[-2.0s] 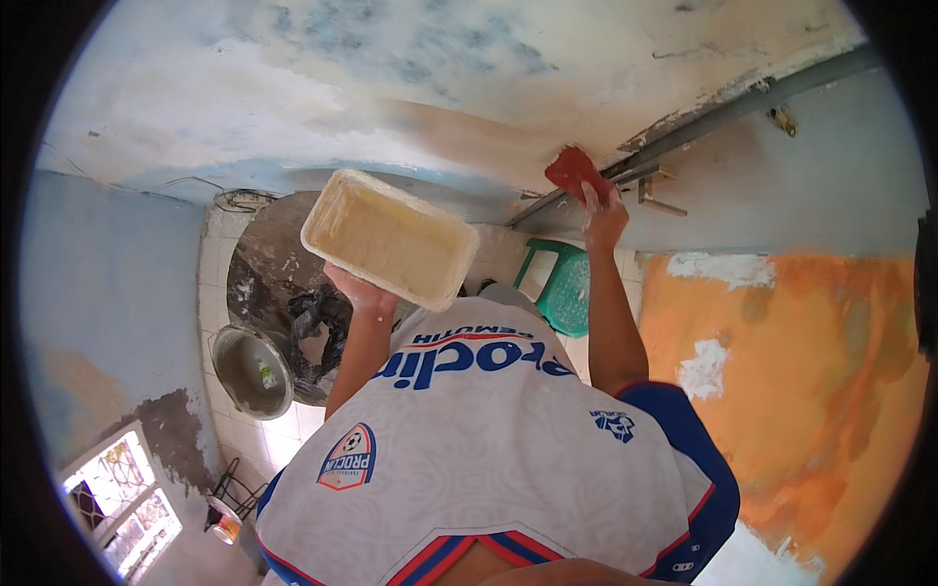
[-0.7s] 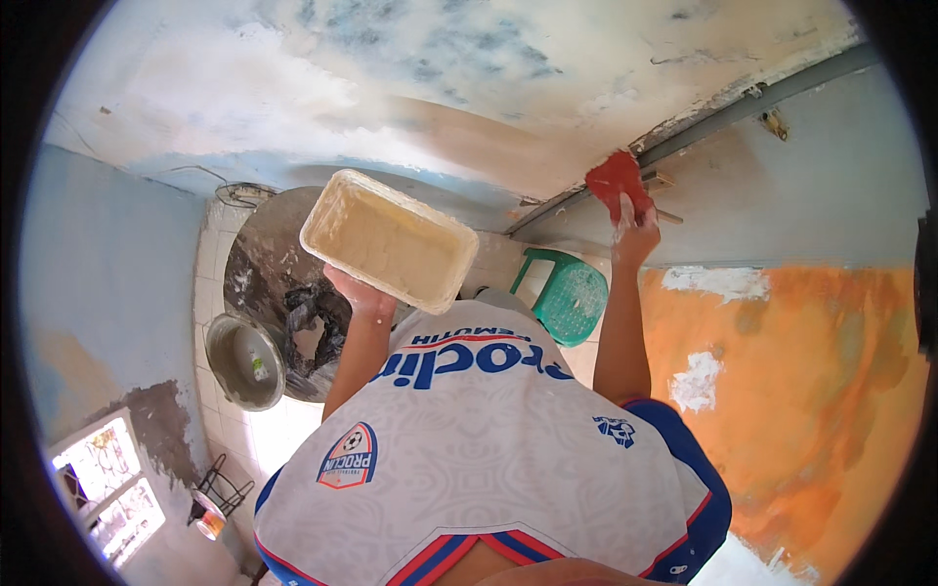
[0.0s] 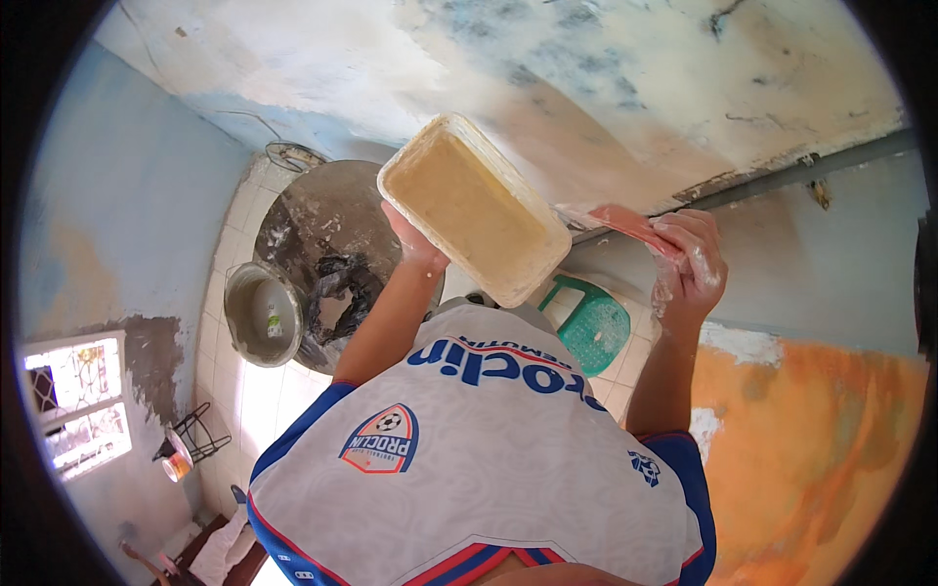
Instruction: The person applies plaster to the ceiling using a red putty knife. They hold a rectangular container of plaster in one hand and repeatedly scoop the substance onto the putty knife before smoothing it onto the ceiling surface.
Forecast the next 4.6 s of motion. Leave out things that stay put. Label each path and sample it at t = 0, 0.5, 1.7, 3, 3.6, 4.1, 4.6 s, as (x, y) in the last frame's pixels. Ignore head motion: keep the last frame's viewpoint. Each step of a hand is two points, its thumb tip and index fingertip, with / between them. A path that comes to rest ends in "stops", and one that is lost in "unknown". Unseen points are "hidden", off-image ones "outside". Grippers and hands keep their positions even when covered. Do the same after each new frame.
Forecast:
cream rectangular plaster container: (473, 209) (529, 219) (547, 237) (558, 233) (568, 231) (554, 235) (490, 244)
red putty knife: (633, 230) (650, 230) (684, 269) (678, 234) (664, 207) (670, 184) (612, 190)
left hand: (391, 186)/(438, 155) (441, 163)/(495, 149) (453, 212)/(505, 188) (462, 213)/(516, 185) (472, 211)/(522, 184) (459, 223)/(506, 194) (410, 246)/(442, 217)
right hand: (654, 233)/(662, 218) (659, 205)/(662, 196) (695, 311)/(681, 297) (683, 282)/(669, 270) (669, 250)/(652, 233) (683, 225)/(676, 201) (622, 199)/(623, 199)

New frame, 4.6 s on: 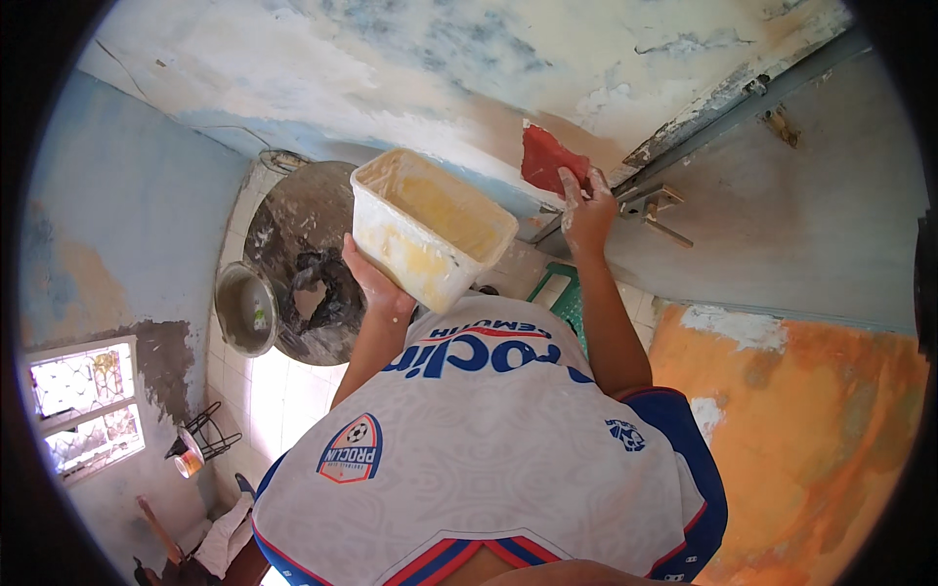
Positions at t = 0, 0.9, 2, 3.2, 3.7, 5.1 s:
cream rectangular plaster container: (429, 229) (404, 238) (406, 227) (411, 220) (407, 227) (419, 224)
red putty knife: (553, 161) (570, 148) (565, 138) (547, 160) (539, 152) (546, 141)
left hand: (350, 236)/(382, 207) (327, 242)/(360, 216) (334, 225)/(366, 202) (339, 212)/(376, 188) (336, 211)/(372, 189) (348, 205)/(386, 186)
right hand: (563, 170)/(567, 170) (575, 155)/(580, 152) (576, 149)/(585, 146) (555, 173)/(564, 169) (550, 164)/(557, 159) (558, 153)/(564, 150)

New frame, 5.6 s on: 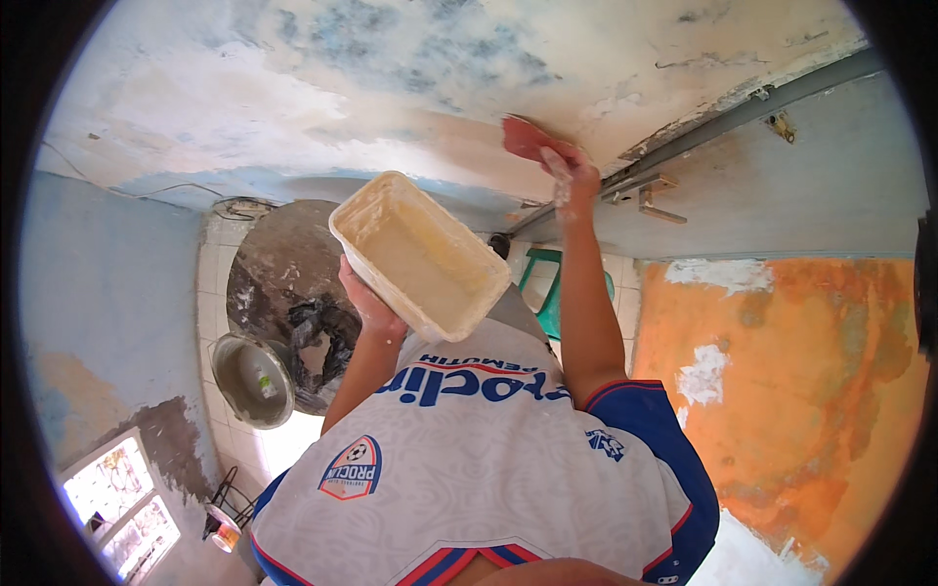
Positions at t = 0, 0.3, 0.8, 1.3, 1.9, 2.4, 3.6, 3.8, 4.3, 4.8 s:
cream rectangular plaster container: (419, 256) (418, 254) (419, 256) (402, 260) (408, 264) (400, 268) (398, 277) (401, 276) (401, 278) (392, 274)
red putty knife: (535, 142) (543, 161) (541, 153) (530, 157) (513, 131) (516, 140) (614, 178) (552, 163) (565, 158) (580, 158)
left hand: (343, 258)/(375, 227) (344, 254)/(376, 225) (345, 253)/(379, 223) (333, 265)/(363, 231) (338, 265)/(369, 235) (333, 271)/(363, 238) (329, 287)/(353, 251) stops
right hand: (548, 155)/(551, 150) (553, 169)/(557, 167) (550, 160)/(555, 153) (541, 167)/(547, 160) (529, 140)/(533, 134) (534, 148)/(539, 143) (629, 190)/(626, 186) (563, 172)/(568, 168) (576, 167)/(577, 162) (592, 164)/(603, 160)

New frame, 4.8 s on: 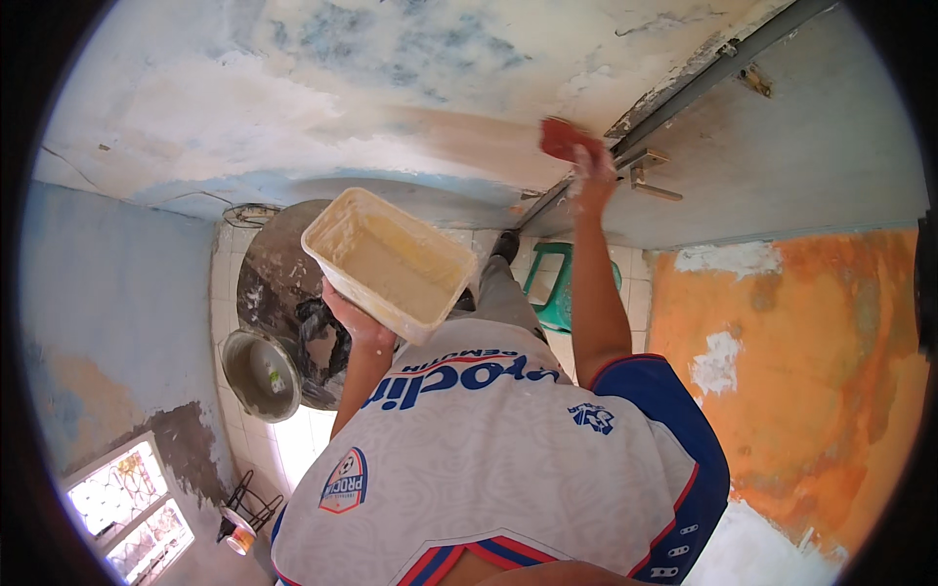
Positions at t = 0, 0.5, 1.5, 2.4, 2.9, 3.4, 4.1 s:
cream rectangular plaster container: (388, 264) (378, 264) (384, 270) (392, 257) (395, 246) (392, 247) (390, 257)
red putty knife: (567, 142) (572, 144) (558, 139) (505, 129) (562, 140) (600, 153) (508, 123)
left hand: (328, 276)/(352, 244) (321, 274)/(344, 241) (330, 277)/(353, 246) (339, 261)/(361, 232) (343, 247)/(369, 220) (344, 247)/(368, 221) (336, 262)/(362, 232)
right hand: (580, 147)/(591, 142) (586, 146)/(590, 142) (574, 143)/(577, 142) (520, 135)/(524, 131) (579, 149)/(582, 146) (616, 164)/(618, 159) (525, 132)/(528, 130)

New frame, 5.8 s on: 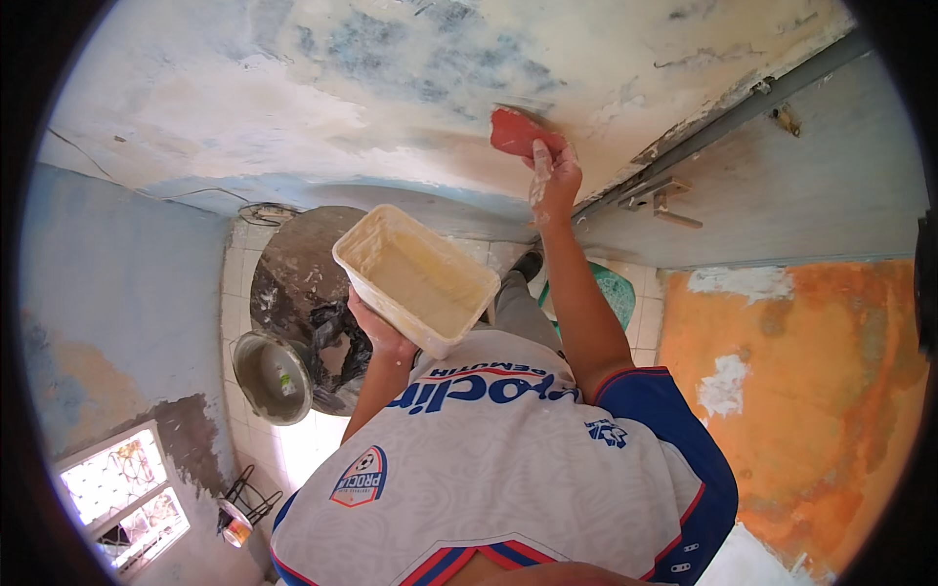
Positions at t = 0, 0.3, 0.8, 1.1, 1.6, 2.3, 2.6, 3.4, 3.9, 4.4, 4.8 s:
red putty knife: (523, 135) (582, 175) (599, 182) (539, 137) (503, 151) (513, 142) (494, 144) (486, 148) (500, 151) (537, 146) (632, 168)
right hand: (543, 147)/(549, 140) (598, 178)/(595, 173) (612, 190)/(615, 184) (554, 151)/(558, 148) (519, 155)/(523, 149) (527, 155)/(534, 153) (511, 149)/(517, 147) (504, 154)/(513, 147) (518, 155)/(524, 151) (549, 159)/(558, 153) (645, 180)/(645, 176)

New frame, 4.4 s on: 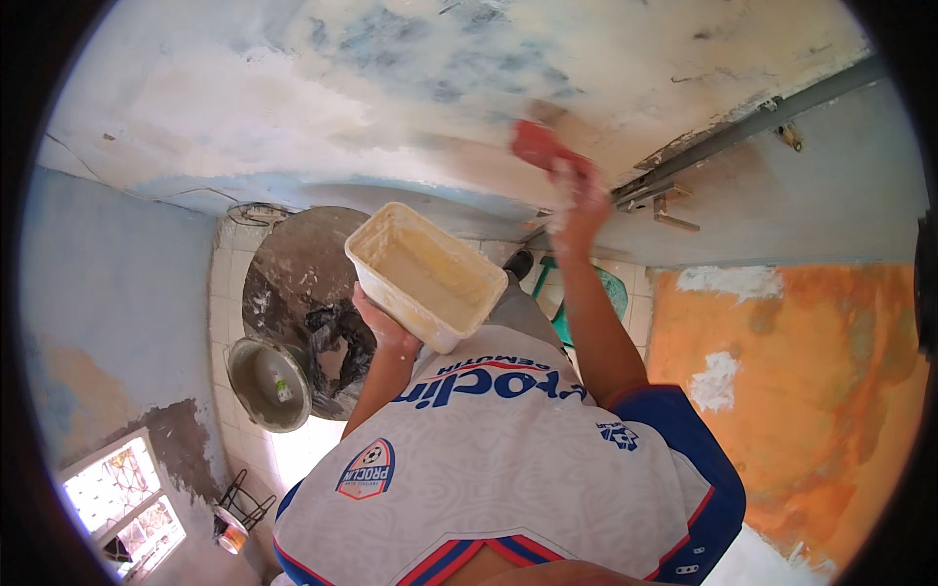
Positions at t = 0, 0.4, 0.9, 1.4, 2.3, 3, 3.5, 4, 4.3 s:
red putty knife: (547, 149) (638, 175) (589, 160) (556, 162) (497, 163) (488, 140) (558, 174) (584, 183) (647, 201)
left hand: (357, 283)/(384, 253) (359, 280)/(385, 252) (355, 277)/(381, 247) (363, 259)/(391, 231) (367, 261)/(395, 236) (357, 279)/(382, 250) (364, 275)/(391, 249) (362, 276)/(387, 250) (361, 281)/(386, 255)
right hand: (559, 163)/(567, 157) (650, 187)/(649, 182) (607, 171)/(609, 166) (570, 170)/(569, 169) (512, 170)/(515, 168) (505, 150)/(511, 147) (575, 185)/(580, 182) (602, 194)/(605, 190) (655, 210)/(657, 205)

